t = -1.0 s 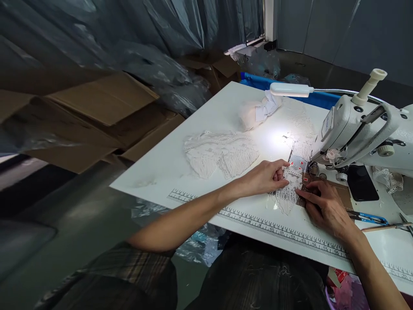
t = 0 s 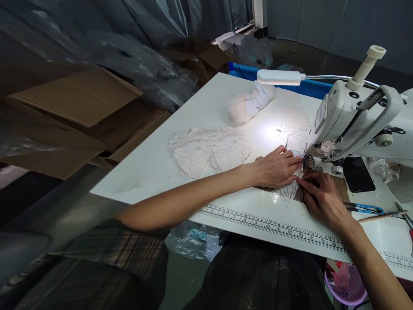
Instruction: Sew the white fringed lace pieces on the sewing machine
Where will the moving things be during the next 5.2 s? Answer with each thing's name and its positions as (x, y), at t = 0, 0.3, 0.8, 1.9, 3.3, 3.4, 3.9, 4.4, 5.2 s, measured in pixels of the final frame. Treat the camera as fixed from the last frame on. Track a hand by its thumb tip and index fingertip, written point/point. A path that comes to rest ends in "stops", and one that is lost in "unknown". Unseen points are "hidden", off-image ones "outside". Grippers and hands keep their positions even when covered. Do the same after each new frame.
white fringed lace piece: (290, 181) (292, 180) (292, 180) (295, 172) (295, 170) (295, 170) (297, 166) (297, 161) (293, 149)
left hand: (296, 177)/(300, 169) (296, 178)/(302, 168) (296, 178)/(303, 169) (299, 171)/(302, 165) (296, 170)/(295, 174) (296, 172)/(294, 176) (297, 180)/(292, 184) (297, 184)/(291, 186) (295, 188)/(297, 176)
right hand: (306, 190)/(292, 178) (306, 190)/(295, 179) (306, 188)/(294, 178) (306, 181)/(299, 169) (308, 184)/(300, 174) (306, 188)/(296, 179) (318, 175)/(307, 170) (310, 183)/(298, 177) (309, 181)/(300, 171)

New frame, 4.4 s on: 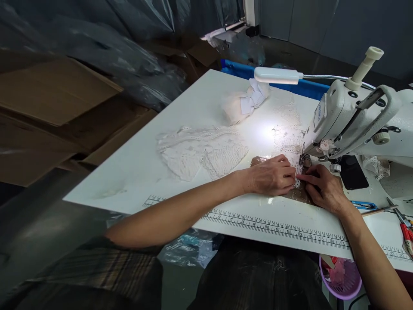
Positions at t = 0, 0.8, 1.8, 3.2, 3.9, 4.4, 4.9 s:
white fringed lace piece: (294, 160) (290, 149) (288, 139) (294, 145) stops
white fringed lace piece: hidden hidden hidden (225, 151) (290, 191) (287, 189) (300, 188)
left hand: (294, 183)/(288, 186) (293, 187)/(294, 175) (294, 187)/(297, 164) (235, 153)/(224, 156) (282, 174)/(280, 170) (282, 177)/(276, 177) (285, 183)/(282, 171)
right hand: (307, 182)/(295, 176) (306, 180)/(297, 170) (321, 161)/(315, 174) (309, 183)/(305, 167) (316, 173)/(311, 174) (302, 193)/(305, 192) (310, 179)/(317, 175)

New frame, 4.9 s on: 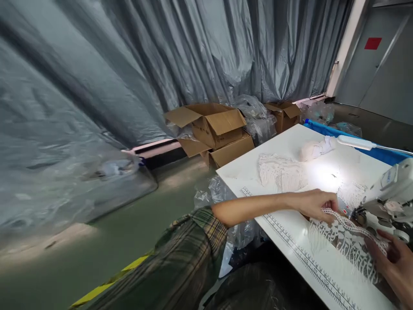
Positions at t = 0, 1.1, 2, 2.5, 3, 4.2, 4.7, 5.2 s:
white fringed lace piece: (348, 241) (327, 219) (328, 219) (330, 219) (328, 220) (330, 226) (335, 227) (337, 226)
left hand: (335, 225)/(333, 212) (330, 215)/(332, 200) (331, 208)/(330, 198) (333, 210)/(331, 197) (331, 211)/(330, 199) (339, 226)/(342, 224) (345, 228)/(345, 220) (343, 223)/(350, 220)
right hand: (363, 237)/(372, 238) (355, 226)/(350, 218) (352, 232)/(343, 219) (356, 232)/(346, 217) (351, 241)/(338, 228) (349, 241)/(336, 226) (354, 240)/(342, 228) (354, 240)/(341, 227)

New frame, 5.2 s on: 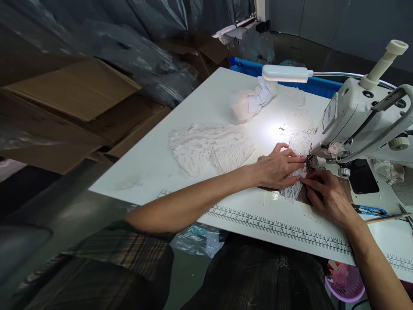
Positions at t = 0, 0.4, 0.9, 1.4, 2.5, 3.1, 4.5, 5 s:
white fringed lace piece: (294, 181) (294, 180) (294, 178) (297, 172) (299, 168) (298, 170) (300, 164) (298, 152)
left hand: (299, 176)/(305, 170) (299, 177)/(306, 169) (301, 176)/(301, 176) (302, 175)/(304, 167) (300, 169)/(302, 167) (305, 179)/(301, 176) (299, 183)/(292, 184) (297, 186)/(296, 179)
right hand: (309, 187)/(297, 181) (309, 186)/(297, 181) (309, 186)/(299, 179) (308, 182)/(302, 171) (318, 178)/(312, 168) (305, 180)/(304, 179) (313, 185)/(301, 176) (313, 181)/(303, 169)

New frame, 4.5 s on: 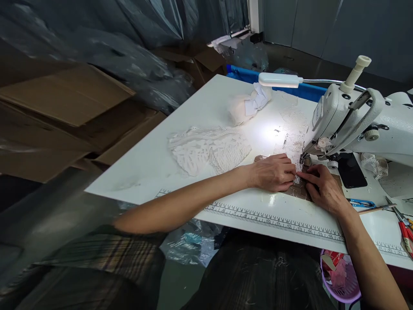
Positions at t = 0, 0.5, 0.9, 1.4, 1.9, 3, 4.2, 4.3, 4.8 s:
white fringed lace piece: (294, 161) (292, 151) (291, 147) (289, 143) (288, 140) (288, 139) (283, 141) stops
white fringed lace piece: hidden hidden hidden hidden hidden hidden (300, 185) (293, 183) (286, 200)
left hand: (294, 180)/(287, 181) (292, 183)/(291, 176) (292, 183)/(292, 172) (295, 181)/(293, 168) (295, 181)/(295, 162) (286, 176)/(290, 154) (296, 167)/(288, 180) (290, 154)/(283, 170) (293, 182)/(299, 167)
right hand: (306, 181)/(296, 173) (307, 178)/(297, 167) (307, 178)/(297, 170) (306, 177)/(297, 166) (321, 161)/(314, 172) (309, 178)/(304, 168) (308, 189)/(298, 181) (298, 197)/(292, 185) (295, 227)/(300, 225)

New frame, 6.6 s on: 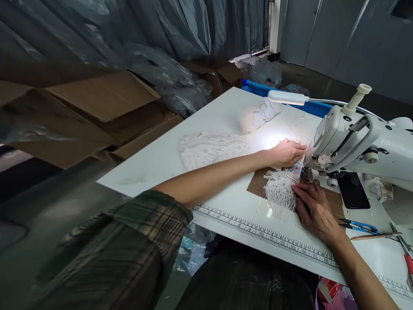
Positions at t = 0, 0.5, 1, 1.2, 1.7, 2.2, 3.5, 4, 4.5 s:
left hand: (300, 157)/(298, 161) (278, 210)/(280, 205) (289, 189)/(287, 188) (285, 199)/(290, 198) (281, 203)/(279, 204) (280, 207)/(286, 208) (284, 195)/(287, 199) (282, 210)/(282, 208) (280, 210)/(283, 208)
right hand: (299, 199)/(290, 187) (304, 203)/(293, 202) (301, 208)/(289, 209) (312, 198)/(304, 204) (305, 199)/(295, 187) (296, 196)/(289, 185) (302, 199)/(290, 184) stops

